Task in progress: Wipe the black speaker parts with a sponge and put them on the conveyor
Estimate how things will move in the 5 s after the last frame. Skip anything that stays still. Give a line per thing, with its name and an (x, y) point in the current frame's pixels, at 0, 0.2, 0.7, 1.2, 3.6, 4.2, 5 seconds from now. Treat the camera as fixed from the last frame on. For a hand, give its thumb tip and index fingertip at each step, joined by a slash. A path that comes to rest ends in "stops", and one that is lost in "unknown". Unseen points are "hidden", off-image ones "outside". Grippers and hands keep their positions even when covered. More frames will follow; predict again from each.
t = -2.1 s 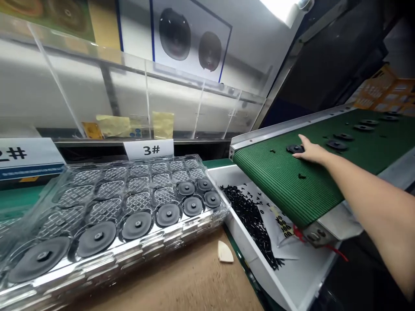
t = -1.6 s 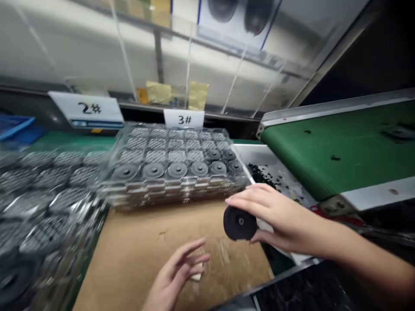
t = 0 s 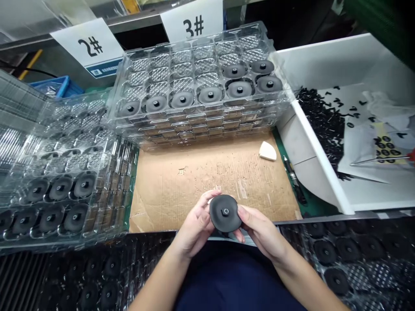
black speaker part: (225, 213) (217, 217) (172, 208) (152, 210) (184, 226) (171, 211) (173, 232)
white wedge sponge: (207, 197) (207, 197) (205, 200) (200, 205) (171, 203) (221, 205) (153, 213)
left hand: (209, 214)/(219, 193) (200, 217)/(220, 197) (160, 213)/(170, 196) (135, 219)/(149, 201) (167, 236)/(180, 201) (160, 217)/(174, 198) (168, 241)/(174, 210)
right hand: (235, 206)/(234, 231) (227, 208)/(227, 236) (210, 207)/(207, 196) (199, 208)/(197, 202) (182, 207)/(169, 209) (221, 208)/(220, 200) (166, 231)/(154, 221)

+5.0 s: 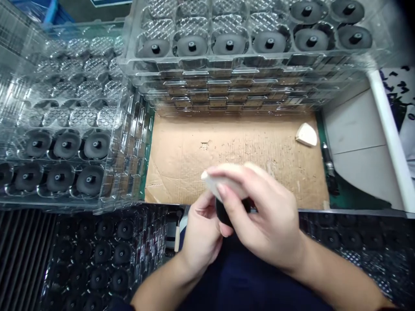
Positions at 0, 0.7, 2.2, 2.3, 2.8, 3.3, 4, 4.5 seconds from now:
black speaker part: (228, 209) (250, 197) (227, 185) (217, 182) (239, 197) (247, 208) (249, 218) (238, 223)
white wedge sponge: (214, 184) (272, 200) (219, 171) (228, 198) (236, 187) (244, 175) (251, 195) (217, 204)
left hand: (230, 220)/(220, 184) (254, 220)/(235, 172) (226, 183)/(223, 166) (229, 186)/(222, 168) (237, 204)/(236, 176) (241, 223)/(245, 190) (251, 233)/(252, 196) (238, 230)/(240, 193)
right hand: (229, 207)/(211, 194) (281, 215)/(264, 199) (240, 173)/(227, 161) (222, 185)/(208, 183) (257, 195)/(235, 191) (260, 183)/(238, 179) (260, 202)/(228, 203) (253, 208)/(221, 203)

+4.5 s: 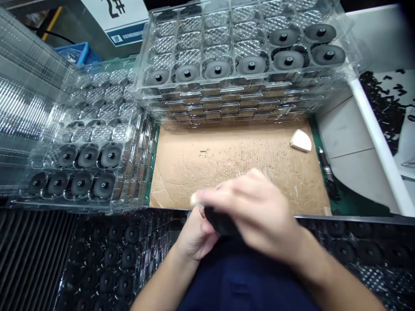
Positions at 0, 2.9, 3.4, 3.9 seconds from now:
black speaker part: (221, 220) hidden hidden (214, 205)
white wedge sponge: (196, 200) (188, 228) (220, 196) (207, 181)
right hand: (224, 203)/(200, 200) (217, 220)/(193, 224) (226, 201)/(205, 202) (226, 189)/(208, 181)

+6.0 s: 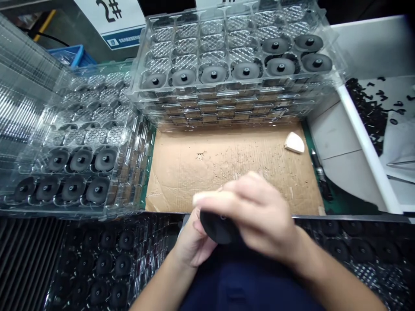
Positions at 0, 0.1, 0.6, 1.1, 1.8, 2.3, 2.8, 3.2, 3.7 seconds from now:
black speaker part: (220, 225) (217, 215) (219, 212) (206, 209) (210, 209) (213, 208) (196, 203) (184, 199) (200, 199)
white wedge sponge: (196, 201) (243, 173) (266, 189) (220, 189) (199, 224) (232, 202) (194, 206) (212, 169) (212, 169)
left hand: (208, 218)/(224, 194) (196, 221)/(220, 191) (198, 216)/(223, 190) (197, 222)/(205, 190) unknown
right hand: (229, 202)/(206, 199) (249, 176)/(236, 169) (263, 193)/(253, 178) (229, 192)/(216, 186) (212, 231)/(193, 217) (242, 209)/(224, 199) (208, 207)/(185, 208) (238, 181)/(230, 172) (229, 194)/(219, 193)

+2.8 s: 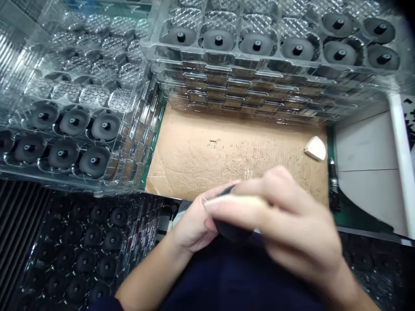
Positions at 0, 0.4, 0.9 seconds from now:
black speaker part: (224, 199) (207, 191) (216, 191)
white wedge sponge: (224, 203) (233, 161) (233, 161)
right hand: (245, 208)/(215, 205) (255, 178)/(249, 167) (245, 190)/(234, 188)

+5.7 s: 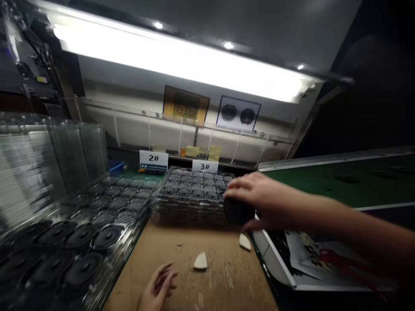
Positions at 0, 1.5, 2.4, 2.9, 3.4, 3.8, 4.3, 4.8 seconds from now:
white wedge sponge: (201, 261) (206, 250) (205, 257) (209, 238) (213, 235) (220, 288) (206, 241) (209, 245)
black speaker part: (238, 210) (189, 259) (199, 261) (209, 270) (206, 264) (204, 260) (204, 264) (204, 261)
left hand: (173, 274)/(172, 267) (186, 257)/(186, 253) (200, 263)/(199, 255) (206, 262)/(207, 256) unknown
right hand: (242, 228)/(222, 197) (205, 258)/(201, 256) (202, 263)/(195, 261) (217, 251)/(209, 253) (217, 247)/(209, 245) (219, 298)/(215, 296) (219, 253)/(211, 244) (215, 255)/(206, 249)

